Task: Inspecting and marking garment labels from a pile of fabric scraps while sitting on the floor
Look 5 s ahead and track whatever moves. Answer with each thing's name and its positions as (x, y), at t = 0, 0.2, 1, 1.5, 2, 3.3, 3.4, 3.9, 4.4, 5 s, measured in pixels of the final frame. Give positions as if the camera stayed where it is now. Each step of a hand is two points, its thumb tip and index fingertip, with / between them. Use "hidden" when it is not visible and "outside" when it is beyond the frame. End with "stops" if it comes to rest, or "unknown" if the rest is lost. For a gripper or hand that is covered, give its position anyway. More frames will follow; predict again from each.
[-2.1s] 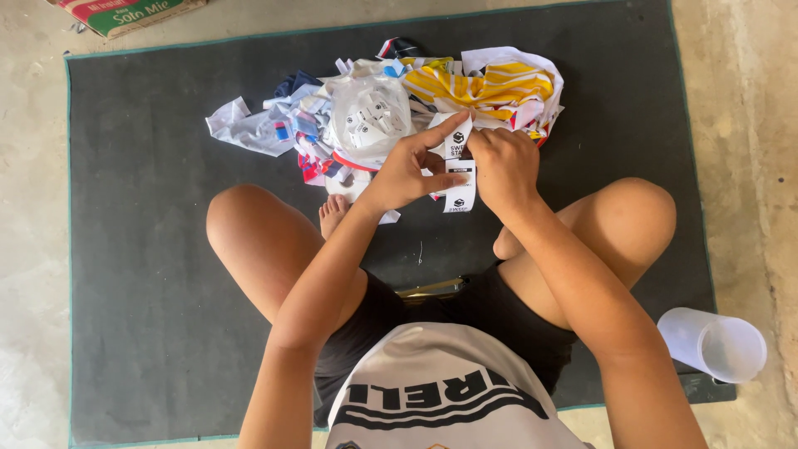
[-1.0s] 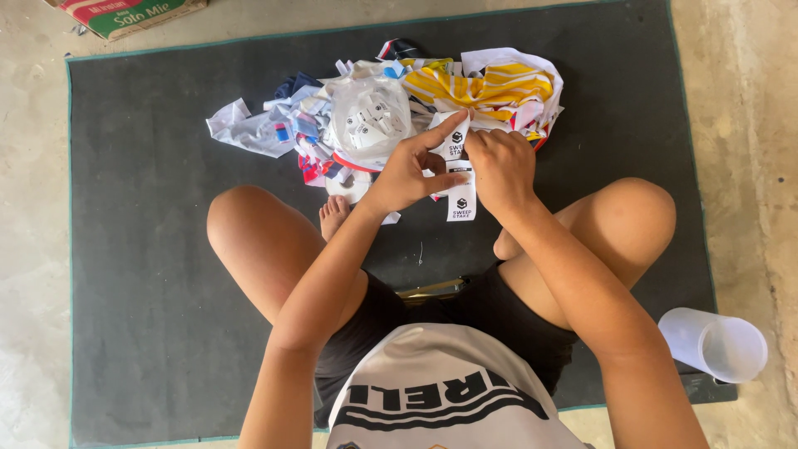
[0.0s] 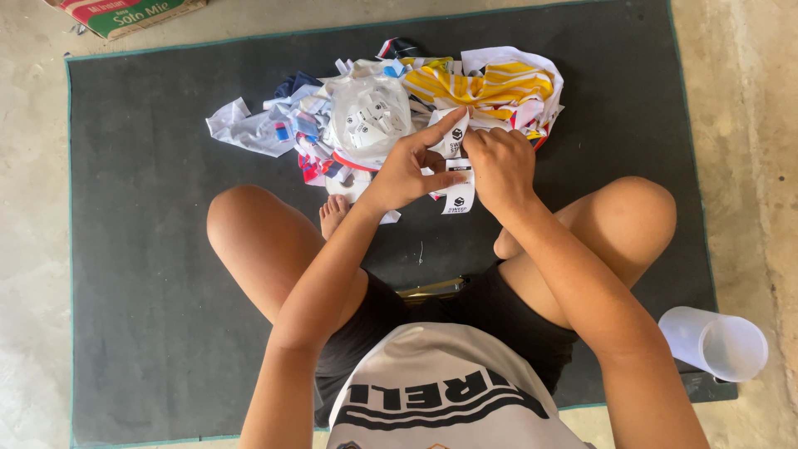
white printed label strip: (456, 152) (456, 140) (466, 124) (480, 119) (456, 135) (414, 123) (417, 127) (412, 116) (422, 121) (426, 131)
red-handled thread snips: hidden (459, 157) (521, 140) (542, 124) (510, 137) (480, 155) (478, 168) (482, 160) (485, 130) (496, 119)
cut white garment label: hidden (459, 187) (437, 181) hidden hidden hidden hidden hidden hidden hidden
left hand: (464, 179)/(465, 108) (463, 179)/(463, 106) (438, 169)/(439, 88) (351, 120)/(328, 121) (440, 119)/(419, 80) (420, 133)/(412, 90) (423, 137)/(414, 93) (417, 133)/(408, 88) (427, 139)/(414, 88) (433, 140)/(420, 96)
right hand: (473, 141)/(469, 146) (472, 142)/(473, 146) (488, 135)/(477, 119) (503, 122)/(497, 100) (473, 142)/(469, 116) (479, 173)/(483, 162) (479, 183)/(476, 161) (489, 169)/(487, 146) (483, 137)/(487, 110) (506, 122)/(507, 106)

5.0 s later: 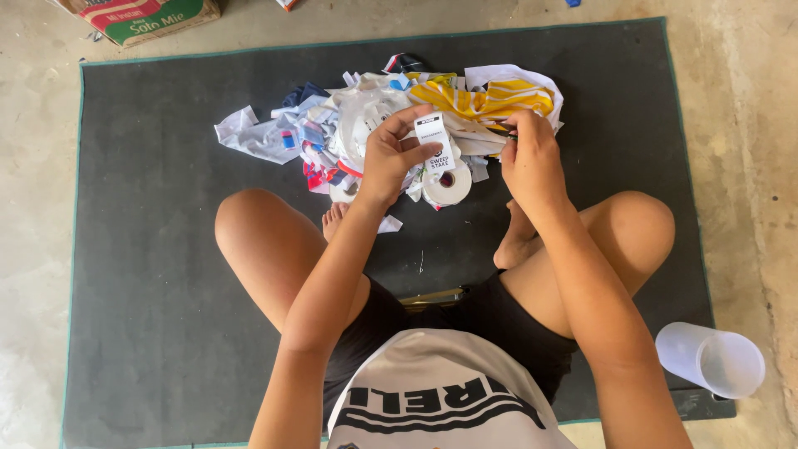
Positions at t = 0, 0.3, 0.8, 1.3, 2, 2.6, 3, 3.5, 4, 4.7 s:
white printed label strip: (434, 141) (434, 135) (450, 142) (460, 149) stops
red-handled thread snips: (501, 132) (502, 131) (489, 132) (482, 136) (478, 139) (479, 140) (478, 140) (476, 139) (472, 141) (470, 145)
left hand: (441, 150)/(429, 108) (440, 151)/(426, 102) (453, 168)/(444, 105) (460, 184)/(454, 113) (460, 182)/(453, 113) (461, 183)/(454, 114) (461, 183)/(454, 112) (460, 183)/(454, 113) (465, 185)/(459, 112) (469, 188)/(464, 112)
right hand: (511, 135)/(512, 120) (501, 135)/(512, 115) (501, 136)/(497, 111) (494, 133)/(487, 103) (489, 135)/(483, 108) (490, 135)/(482, 109) (489, 134)/(481, 109) (490, 135)/(480, 110) (486, 135)/(479, 113) (482, 141)/(478, 121)

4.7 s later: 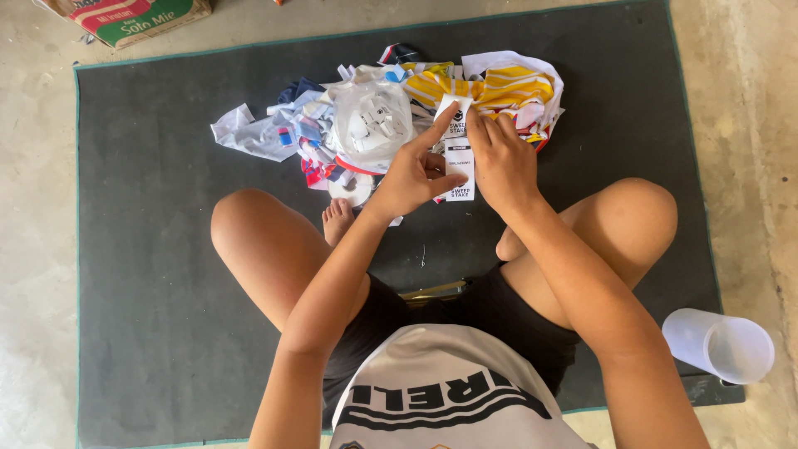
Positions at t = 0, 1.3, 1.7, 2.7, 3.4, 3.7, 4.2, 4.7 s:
white printed label strip: (458, 143) (457, 140) (456, 128) (451, 110) (461, 120) (461, 126) (461, 133) (453, 141)
red-handled thread snips: (464, 137) (462, 138) (460, 137) (494, 129) (517, 117) (519, 118) (512, 120) (492, 130)
cut white garment label: hidden hidden (459, 170) (455, 172) (404, 122) (369, 124) hidden hidden
left hand: (463, 182)/(455, 103) (460, 182)/(454, 109) (459, 181)/(452, 108) (454, 177)/(445, 102) (396, 119)/(384, 97) (366, 121)/(353, 112) (417, 150)/(398, 128) (458, 173)/(457, 111)
right hand: (476, 132)/(471, 112) (477, 131)/(470, 110) (476, 134)/(470, 108) (473, 145)/(466, 118) (493, 117)/(492, 103) (490, 120)/(491, 106) (486, 125)/(485, 112) (471, 141)/(465, 128)

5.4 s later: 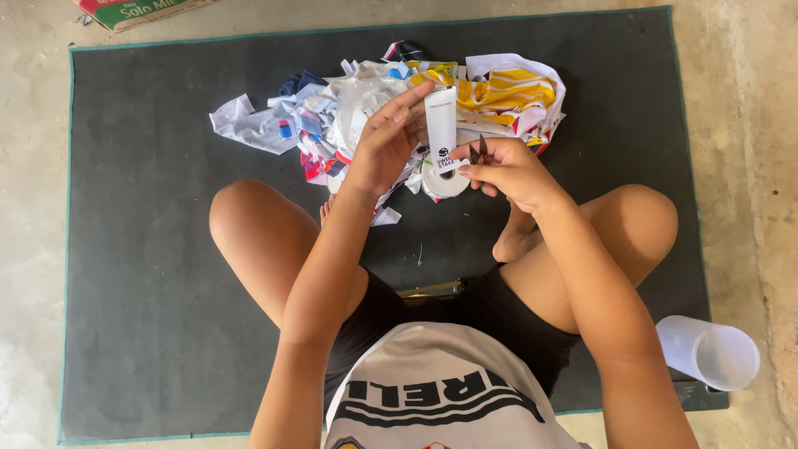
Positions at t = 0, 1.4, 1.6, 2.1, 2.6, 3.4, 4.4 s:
white printed label strip: (441, 128) (442, 142) (437, 142) (433, 143) (434, 152) (436, 149) (417, 90)
red-handled thread snips: (479, 155) (470, 189) (467, 198) (464, 207) (481, 190) (487, 184) (516, 135)
left hand: (407, 112)/(430, 85) (424, 121)/(440, 84) (421, 124)/(436, 84) (451, 160)/(419, 65) (450, 161)/(433, 80) (429, 130)/(422, 94) (430, 124)/(409, 78)
right hand: (461, 170)/(450, 157) (466, 204)/(459, 193) (465, 217)/(460, 206) (462, 225)/(446, 216) (467, 212)/(450, 202) (473, 204)/(459, 193) (491, 145)/(490, 125)

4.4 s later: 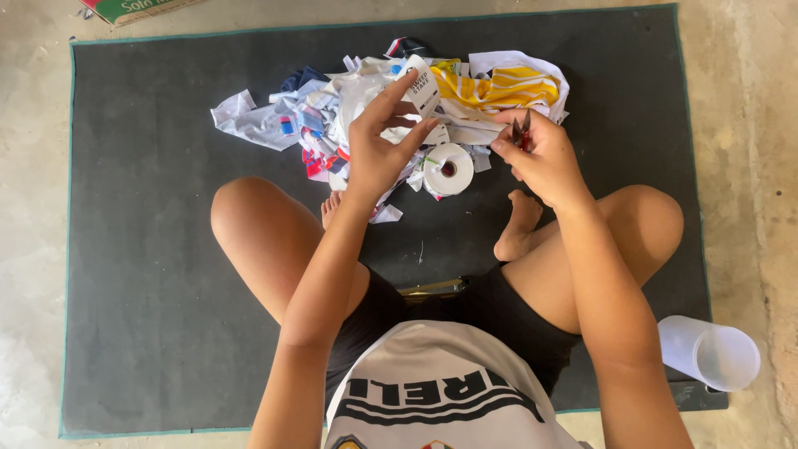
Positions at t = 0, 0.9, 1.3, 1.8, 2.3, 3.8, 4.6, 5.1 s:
white printed label strip: (421, 87) (421, 107) (456, 134) (467, 142) stops
red-handled thread snips: (521, 133) (510, 141) (510, 133) (495, 136) (490, 136) stops
left hand: (434, 122)/(414, 75) (432, 119)/(416, 88) (466, 154)/(455, 99) (472, 165)/(467, 106) stops
right hand: (496, 143)/(494, 123) (493, 141)/(493, 122) (506, 127)/(510, 107) (497, 128)/(500, 107) (494, 129)/(494, 109) stops

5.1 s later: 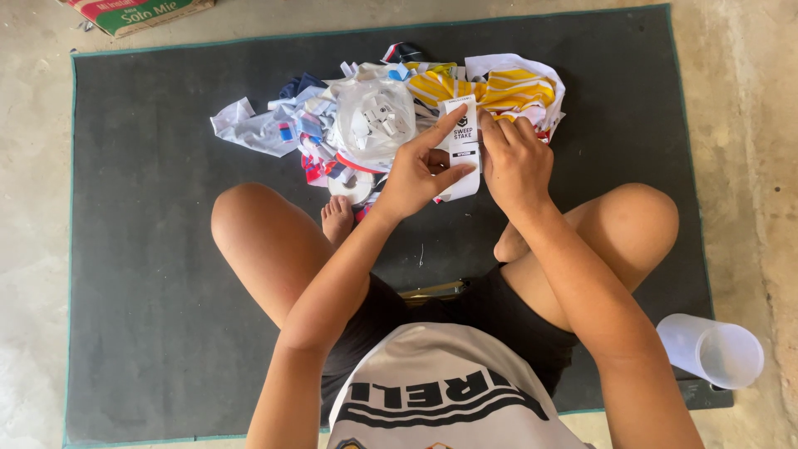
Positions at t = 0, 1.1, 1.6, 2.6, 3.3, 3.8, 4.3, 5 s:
red-handled thread snips: (480, 140) (476, 144) (476, 142) (475, 142) (474, 142) (467, 148) stops
right hand: (487, 132)/(482, 114) (487, 133)/(481, 116) (486, 136)/(481, 117) (483, 132)/(480, 115) (479, 132)/(480, 113) (481, 138)/(476, 122) (479, 140)/(474, 128) (476, 143)/(473, 131)

